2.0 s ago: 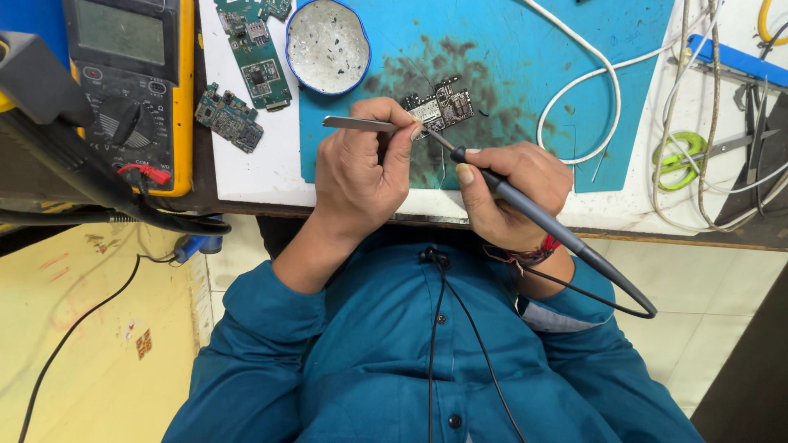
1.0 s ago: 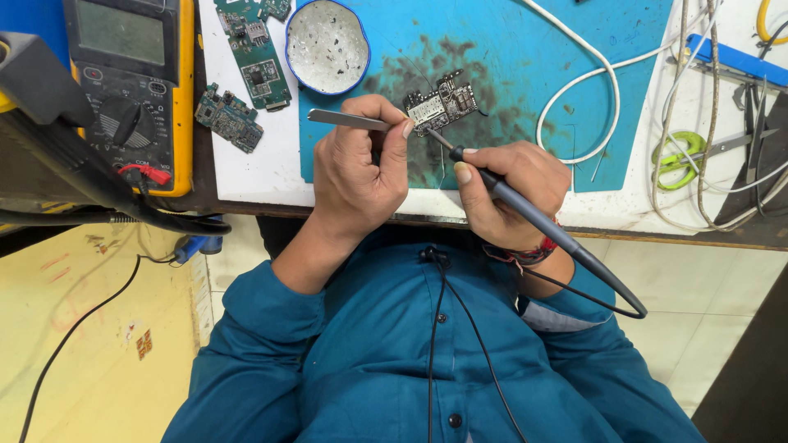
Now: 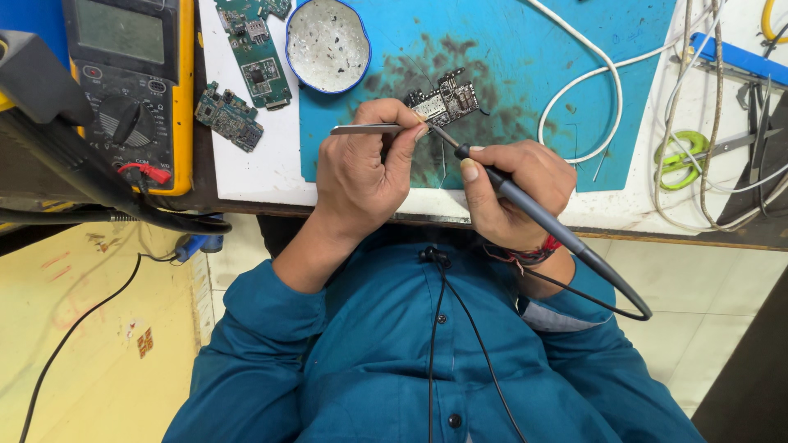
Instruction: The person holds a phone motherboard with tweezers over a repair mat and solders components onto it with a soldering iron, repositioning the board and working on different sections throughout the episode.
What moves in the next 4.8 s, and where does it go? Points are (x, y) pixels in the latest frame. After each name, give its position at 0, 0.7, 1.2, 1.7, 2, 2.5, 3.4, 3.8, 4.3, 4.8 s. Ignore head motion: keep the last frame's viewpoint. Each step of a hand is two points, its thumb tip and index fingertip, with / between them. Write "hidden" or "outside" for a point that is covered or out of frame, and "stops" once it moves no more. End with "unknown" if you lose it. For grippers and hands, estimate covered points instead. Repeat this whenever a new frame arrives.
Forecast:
metal tweezers: (379, 129) (379, 131) (375, 132) (368, 126) (367, 126) (367, 127) (368, 127) (364, 125) (364, 129) (364, 134)
grey soldering iron: (531, 207) (526, 209) (526, 208) (527, 208) (527, 207) (523, 209) (472, 164) (472, 164) (474, 168) (500, 196)
black phone motherboard with silver shield: (442, 103) (442, 103) (442, 103) (442, 103) (442, 103) (442, 103) (436, 111) (441, 119) (444, 128) (444, 133)
right hand: (468, 157)/(479, 153) (465, 161)/(476, 159) (467, 158)/(476, 156) (465, 159)/(475, 157) (465, 160)/(474, 158) (463, 160)/(472, 158) (447, 146)/(466, 101) (444, 146)/(471, 106) (455, 146)/(480, 109) (466, 161)/(489, 140)

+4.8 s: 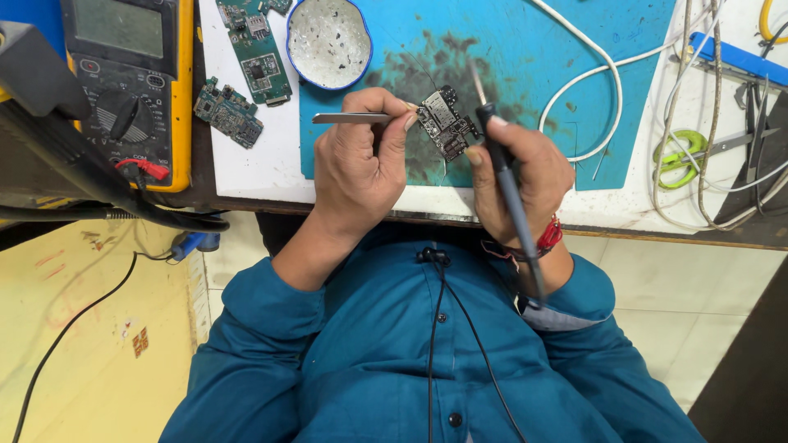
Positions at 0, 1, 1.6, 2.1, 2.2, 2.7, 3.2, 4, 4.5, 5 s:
grey soldering iron: (506, 185) hidden (503, 214) stops

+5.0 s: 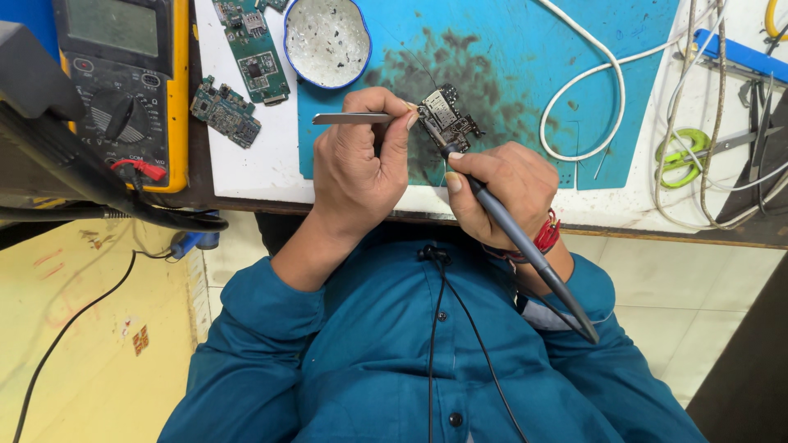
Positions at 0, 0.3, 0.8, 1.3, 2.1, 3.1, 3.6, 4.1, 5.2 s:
metal tweezers: (364, 118) (365, 120) (364, 121) (363, 122) (330, 76) (350, 75) stops
grey soldering iron: (505, 219) (504, 220) (504, 220) (503, 220) (520, 206) (512, 209) stops
left hand: (409, 112)/(400, 110) (410, 113)/(400, 111) (410, 114)/(399, 111) (409, 115)/(399, 112) (380, 81)/(375, 73) (398, 84)/(390, 82) stops
right hand: (451, 169)/(460, 158) (449, 170)/(459, 160) (451, 171)/(460, 160) (451, 170)/(460, 159) (456, 163)/(478, 145) (445, 159)/(462, 147) stops

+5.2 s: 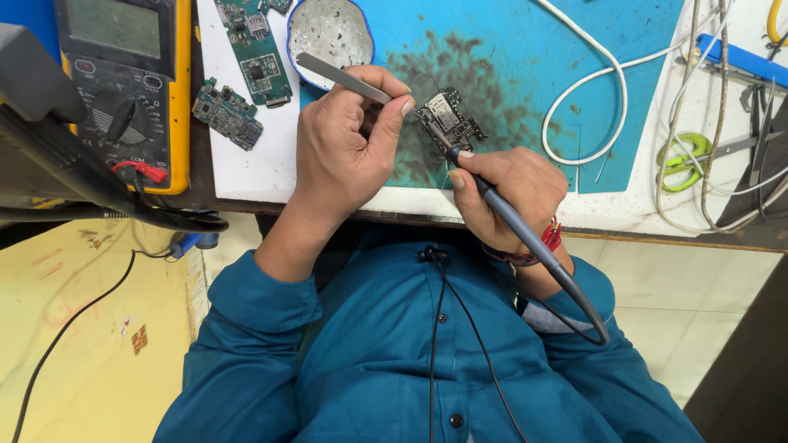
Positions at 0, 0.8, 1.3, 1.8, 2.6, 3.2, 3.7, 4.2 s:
grey soldering iron: (515, 218) (473, 160) (519, 214) (516, 224) stops
right hand: (453, 167)/(466, 157) (463, 142)/(463, 100) (472, 165)/(479, 142) (464, 170)/(468, 158) stops

